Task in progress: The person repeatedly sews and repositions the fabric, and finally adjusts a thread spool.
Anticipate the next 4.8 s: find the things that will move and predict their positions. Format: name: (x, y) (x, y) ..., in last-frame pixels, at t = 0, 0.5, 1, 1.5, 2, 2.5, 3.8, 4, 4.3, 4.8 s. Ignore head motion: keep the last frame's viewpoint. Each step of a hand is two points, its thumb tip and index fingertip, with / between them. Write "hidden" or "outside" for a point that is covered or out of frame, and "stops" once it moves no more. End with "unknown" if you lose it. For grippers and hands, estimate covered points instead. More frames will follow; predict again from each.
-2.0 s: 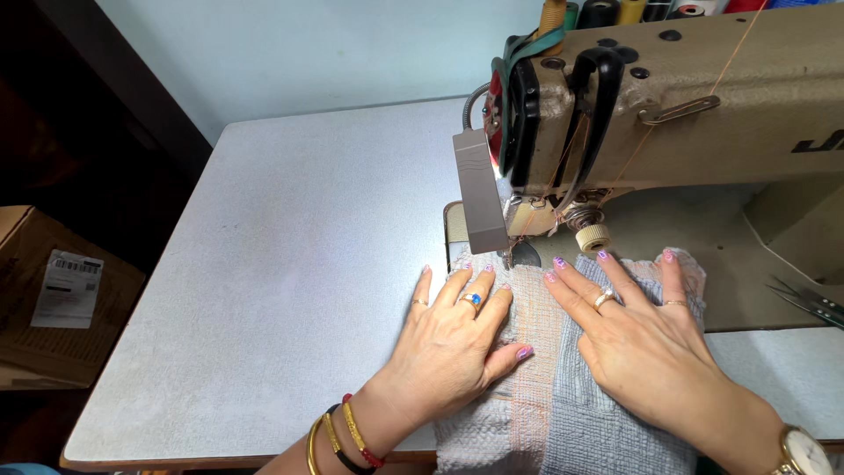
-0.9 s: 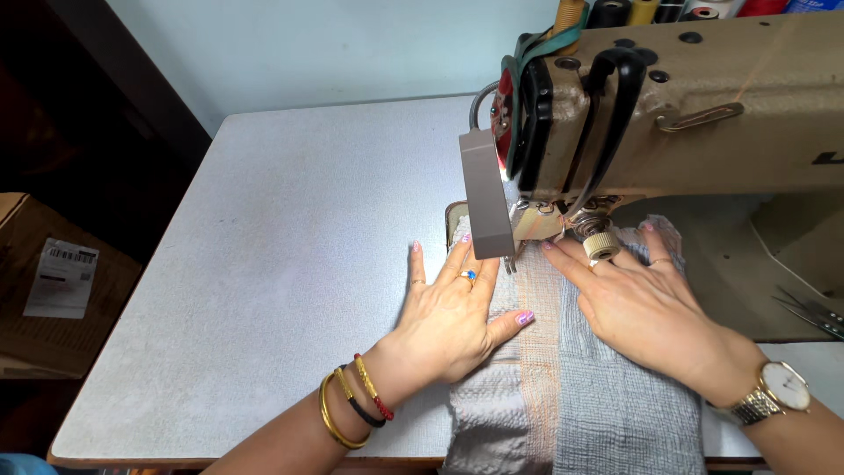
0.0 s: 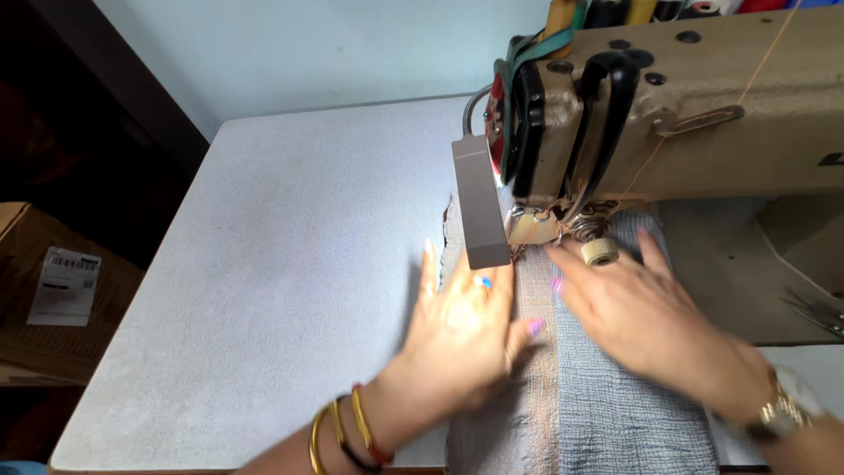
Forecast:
blue, peach and grey crinkled fabric piece: (554, 323) (556, 325) (550, 300) (547, 277) (544, 267) (541, 264) (525, 212) (524, 208) (513, 205) (410, 213)
left hand: (540, 324)/(506, 273) (540, 346)/(499, 274) (534, 313)/(504, 241) (529, 281)/(525, 217) (513, 341)/(497, 284) (502, 331)/(492, 273) (493, 243)/(495, 205) (491, 223)/(494, 193) (503, 176)/(499, 157) (426, 233)/(402, 220)
right hand: (570, 281)/(545, 267) (549, 315)/(554, 252) (545, 283)/(548, 240) (542, 260)/(556, 246) (544, 308)/(537, 256) (546, 296)/(534, 246) (522, 229)/(530, 217) (530, 222)/(533, 210) (549, 226)/(556, 222) (562, 231)/(590, 249)

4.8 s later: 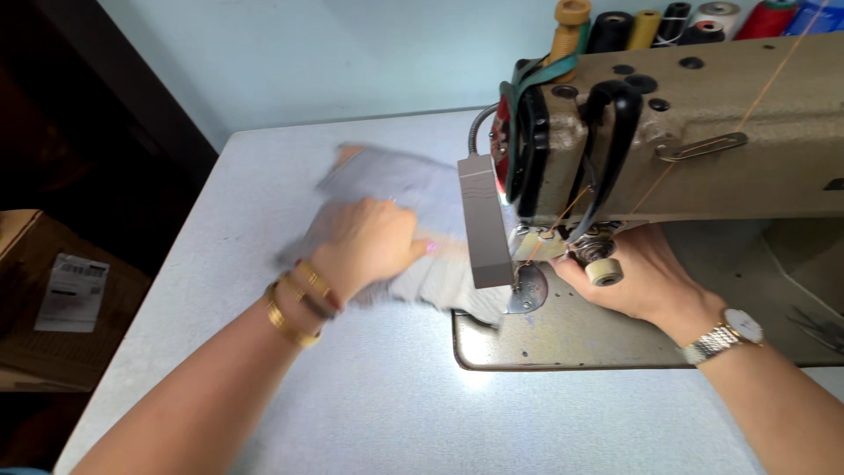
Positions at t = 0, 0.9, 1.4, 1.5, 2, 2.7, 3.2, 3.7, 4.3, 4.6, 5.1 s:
blue, peach and grey crinkled fabric piece: (415, 227) (471, 385) (484, 386) (486, 383) (488, 375) (486, 363) (482, 341) (485, 327) (480, 316) (477, 296) (477, 281)
left hand: (431, 248)/(408, 234) (528, 425)/(517, 343) (551, 418)/(519, 334) (549, 414)/(520, 333) (546, 390)/(493, 291) (546, 356)/(499, 256) (550, 319)/(505, 238) (538, 357)/(501, 290) (538, 396)/(496, 292) (533, 377)/(494, 279) (527, 350)/(499, 266)
right hand: (567, 249)/(596, 267) (541, 339)/(534, 321) (550, 331)/(538, 314) (545, 337)/(535, 310) (548, 326)/(534, 275) (549, 279)/(532, 258) (542, 248)/(536, 241) (565, 313)/(547, 279) (547, 342)/(546, 277) (545, 321)/(546, 259) (542, 292)/(542, 253)

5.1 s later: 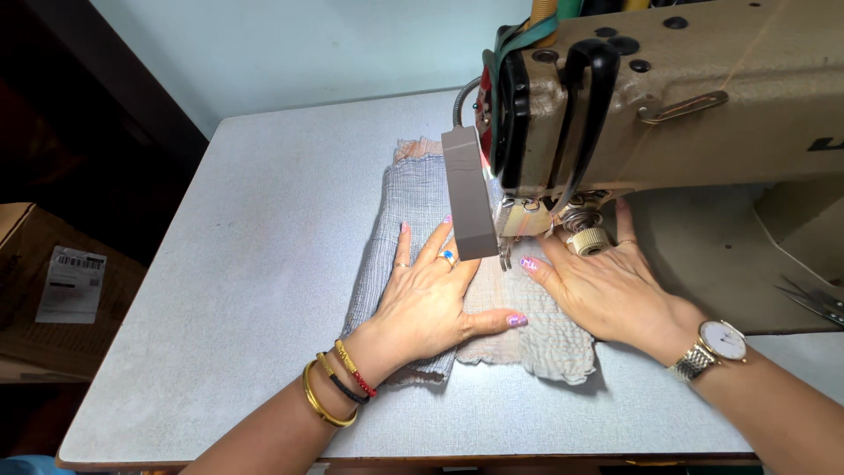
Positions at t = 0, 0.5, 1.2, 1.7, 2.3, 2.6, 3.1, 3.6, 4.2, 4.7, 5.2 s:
blue, peach and grey crinkled fabric piece: (468, 257) (466, 235) (466, 216) (464, 198) (456, 185) (385, 277) (474, 383) (572, 386) (574, 376) (568, 352) (563, 328)
left hand: (517, 322)/(489, 242) (518, 289)/(497, 219) (511, 293)/(499, 219) (503, 276)/(496, 220) (474, 202)/(469, 190) (443, 264)/(414, 233) (463, 312)/(433, 315) (531, 368)/(502, 293) (536, 352)/(491, 272) (545, 340)/(492, 229) (538, 311)/(508, 216)
right hand: (532, 266)/(533, 229) (523, 233)/(528, 207) (536, 261)/(536, 231) (518, 236)/(523, 214) (534, 228)/(544, 222) (532, 244)/(554, 233) (529, 361)/(533, 308) (610, 318)/(569, 281) (567, 325)/(565, 267) (559, 292)/(557, 237) (556, 264)/(561, 241)

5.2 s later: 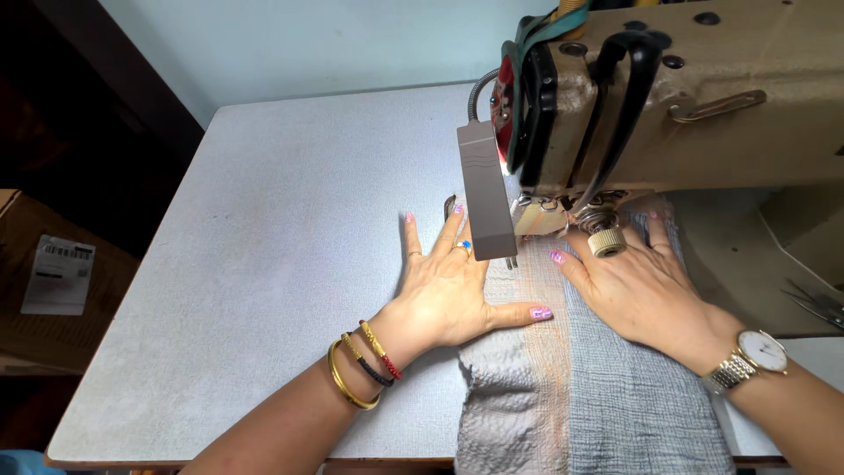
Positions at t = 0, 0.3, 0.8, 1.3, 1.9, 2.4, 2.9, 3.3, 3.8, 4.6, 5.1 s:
blue, peach and grey crinkled fabric piece: (570, 330) (565, 312) (559, 302) (560, 294) (555, 271) (550, 251) (543, 225) (535, 205) (519, 194) (400, 247) (451, 360)
left hand: (548, 312)/(517, 214) (546, 291)/(526, 208) (538, 302)/(522, 224) (527, 339)/(496, 277) (539, 327)/(500, 234) (539, 323)/(506, 204) (528, 306)/(495, 185) (517, 283)/(519, 180) (492, 193)/(487, 160) (421, 258)/(374, 259) (497, 400)/(512, 324)
right hand: (563, 264)/(567, 240) (557, 244)/(559, 219) (557, 273)/(558, 265) (553, 305)/(539, 251) (550, 268)/(539, 234) (544, 243)/(541, 226) (539, 204)/(528, 202) (559, 163)/(543, 164) (599, 175)/(581, 177) (613, 169)/(570, 185) (543, 314)/(534, 297)

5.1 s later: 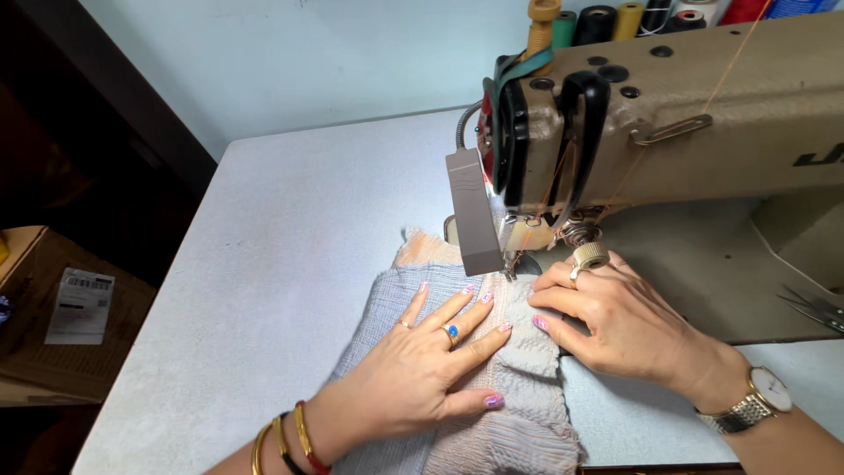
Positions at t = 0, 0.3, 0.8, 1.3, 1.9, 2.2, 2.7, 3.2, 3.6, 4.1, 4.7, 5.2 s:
blue, peach and grey crinkled fabric piece: (455, 369) (461, 371) (475, 364) (479, 355) (478, 335) (477, 321) (476, 314) (472, 301) (471, 282) (469, 266) (467, 237) (460, 227)
left hand: (499, 405)/(511, 332) (526, 406)/(512, 330) (532, 385)/(486, 292) (538, 357)/(487, 268) (532, 317)/(510, 239) (530, 295)/(512, 217) (542, 369)/(488, 285) (529, 377)/(491, 283) (527, 352)/(496, 260) (525, 330)/(505, 244) (520, 292)/(505, 223) (508, 301)/(500, 213)
right hand: (541, 322)/(532, 307) (542, 323)/(532, 301) (538, 316)/(536, 282) (544, 282)/(537, 257) (534, 247)/(533, 217) (536, 231)/(536, 211) (550, 336)/(535, 304) (551, 326)/(540, 284) (547, 302)/(534, 263) (545, 274)/(530, 245) (563, 242)/(568, 254) (542, 291)/(563, 300)

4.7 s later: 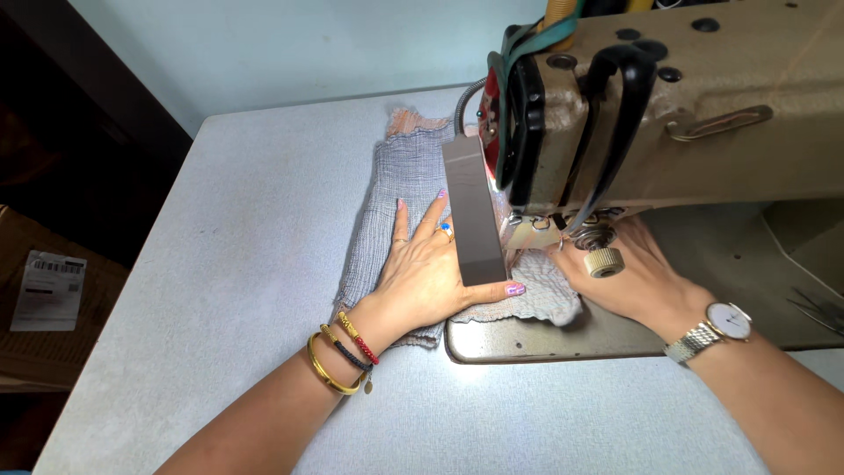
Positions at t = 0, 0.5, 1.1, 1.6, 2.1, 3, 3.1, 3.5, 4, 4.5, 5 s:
blue, peach and grey crinkled fabric piece: (459, 231) (452, 220) (451, 196) (422, 210) (412, 377) (579, 420) (582, 421) (587, 395) (577, 367) (569, 339) (563, 333)
left hand: (516, 293)/(501, 215) (502, 302)/(496, 204) (491, 257)/(484, 207) (458, 227)/(446, 197) (483, 386)/(423, 382) (538, 391)/(497, 299) (540, 389)/(496, 299) (542, 368)/(489, 280) (538, 332)/(495, 243) (538, 306)/(524, 219) (524, 336)/(493, 320)
right hand: (565, 239)/(570, 253) (540, 294)/(562, 304) (541, 274)/(553, 285) (545, 269)/(542, 264) (498, 358)/(513, 325) (565, 373)/(567, 327) (555, 370)/(572, 315) (561, 352)/(568, 296) (552, 315)/(561, 266) (551, 275)/(558, 246) (550, 312)/(545, 266)

